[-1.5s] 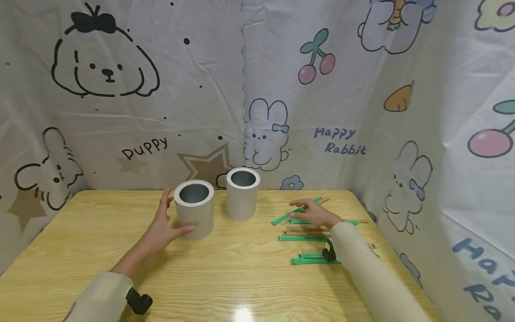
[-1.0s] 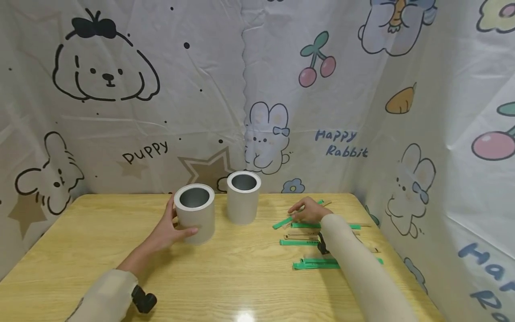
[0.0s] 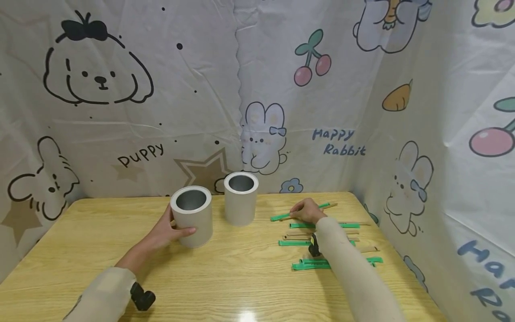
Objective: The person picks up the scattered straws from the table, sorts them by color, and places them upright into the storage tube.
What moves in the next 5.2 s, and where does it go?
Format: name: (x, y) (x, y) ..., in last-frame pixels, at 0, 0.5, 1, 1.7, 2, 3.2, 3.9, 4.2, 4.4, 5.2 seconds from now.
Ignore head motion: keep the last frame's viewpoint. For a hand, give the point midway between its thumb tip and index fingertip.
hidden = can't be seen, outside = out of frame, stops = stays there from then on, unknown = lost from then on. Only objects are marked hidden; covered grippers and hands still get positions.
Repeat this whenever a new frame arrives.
green wrapped straw: (301, 212) (302, 212) (292, 176) (197, 163) (175, 202) (175, 202) (175, 202) (175, 202) (175, 202) hidden
green wrapped straw: (323, 226) (323, 226) (323, 226) (323, 226) (323, 226) (322, 228) (327, 211) (309, 186) (270, 168) (177, 196)
brown paper-wrapped straw: (309, 212) (310, 213) (317, 243) (317, 243) (317, 243) (317, 243) (316, 236) (306, 255) stops
right hand: (289, 212) (290, 213) (285, 173) (197, 155) (208, 175) (313, 226) (316, 210) (300, 186) (268, 169) (198, 177)

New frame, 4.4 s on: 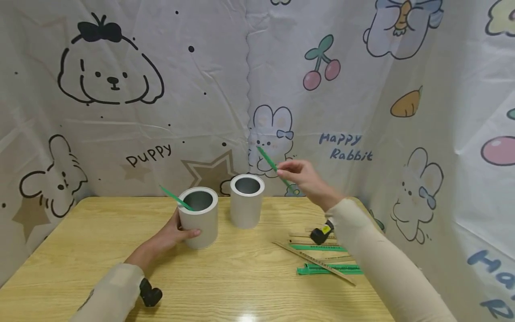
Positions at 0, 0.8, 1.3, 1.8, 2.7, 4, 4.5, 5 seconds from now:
green wrapped straw: (278, 171) (184, 196) (184, 196) (184, 196) (184, 196) hidden hidden hidden
green wrapped straw: (323, 248) (323, 248) (323, 248) (324, 248) (292, 189) (183, 195) hidden hidden
right hand: (275, 172) (205, 178) (295, 217) (315, 245) (289, 190) (275, 212) (331, 249) (338, 262)

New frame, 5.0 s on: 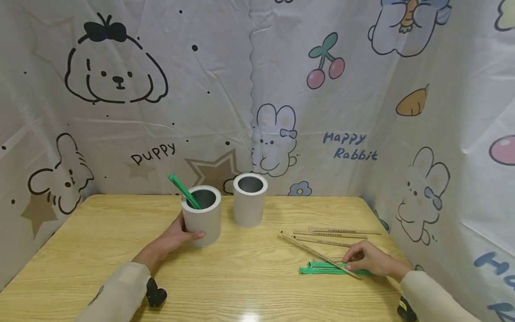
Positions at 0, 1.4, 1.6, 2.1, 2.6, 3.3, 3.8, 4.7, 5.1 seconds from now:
green wrapped straw: (347, 266) (243, 166) (219, 157) (202, 181) (186, 194) hidden hidden hidden hidden
green wrapped straw: (340, 271) (340, 271) (340, 271) (340, 271) (340, 271) (340, 271) (339, 270) (331, 235) (323, 210)
brown paper-wrapped straw: (319, 255) (309, 262) (309, 262) (309, 262) (309, 262) (309, 262) (309, 262) (316, 230) (288, 237)
right hand: (341, 262) (243, 169) (222, 159) (206, 174) (266, 195) (329, 249) (336, 266) (333, 233) (320, 209)

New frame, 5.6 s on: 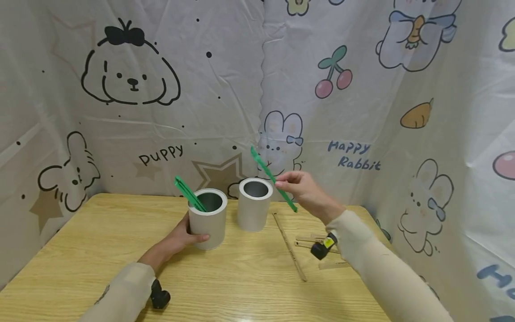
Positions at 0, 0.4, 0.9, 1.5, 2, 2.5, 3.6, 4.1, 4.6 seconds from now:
green wrapped straw: (274, 180) (220, 163) (191, 184) (191, 193) hidden hidden hidden hidden hidden
left hand: (206, 217) (206, 218) (205, 217) (205, 218) (206, 217) (195, 219) (204, 239) (242, 240) (253, 221)
right hand: (274, 183) (222, 168) (206, 175) (257, 187) (278, 202) (293, 208) (308, 217) (308, 222) (305, 223)

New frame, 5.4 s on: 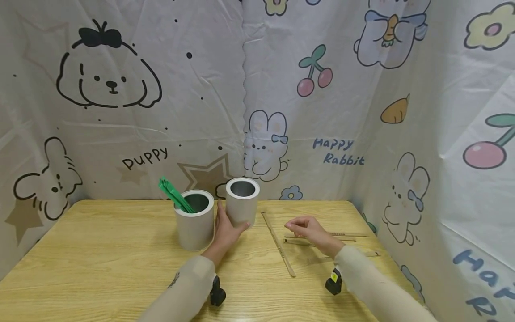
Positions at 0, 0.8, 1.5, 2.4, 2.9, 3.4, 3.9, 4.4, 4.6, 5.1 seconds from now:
brown paper-wrapped straw: (338, 258) (338, 256) (314, 214) (231, 178) stops
brown paper-wrapped straw: (319, 245) (319, 245) (319, 245) (319, 245) (319, 245) (308, 217) (254, 147) (230, 183) stops
right hand: (286, 224) (313, 251) (301, 204) (281, 197) (315, 242) (304, 216) (255, 153) (249, 174) (264, 197) (285, 251)

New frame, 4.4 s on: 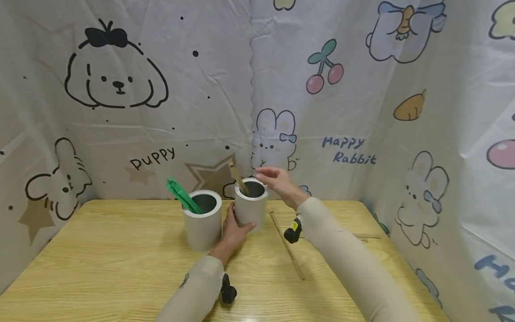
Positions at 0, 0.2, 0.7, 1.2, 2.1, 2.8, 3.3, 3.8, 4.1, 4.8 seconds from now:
brown paper-wrapped straw: (287, 245) (287, 245) (287, 245) (285, 245) (304, 246) (320, 224) (266, 136) (244, 179) stops
right hand: (256, 174) (272, 197) (294, 252) (292, 258) (314, 253) (324, 228) (266, 168) (271, 178) (297, 195) (323, 234)

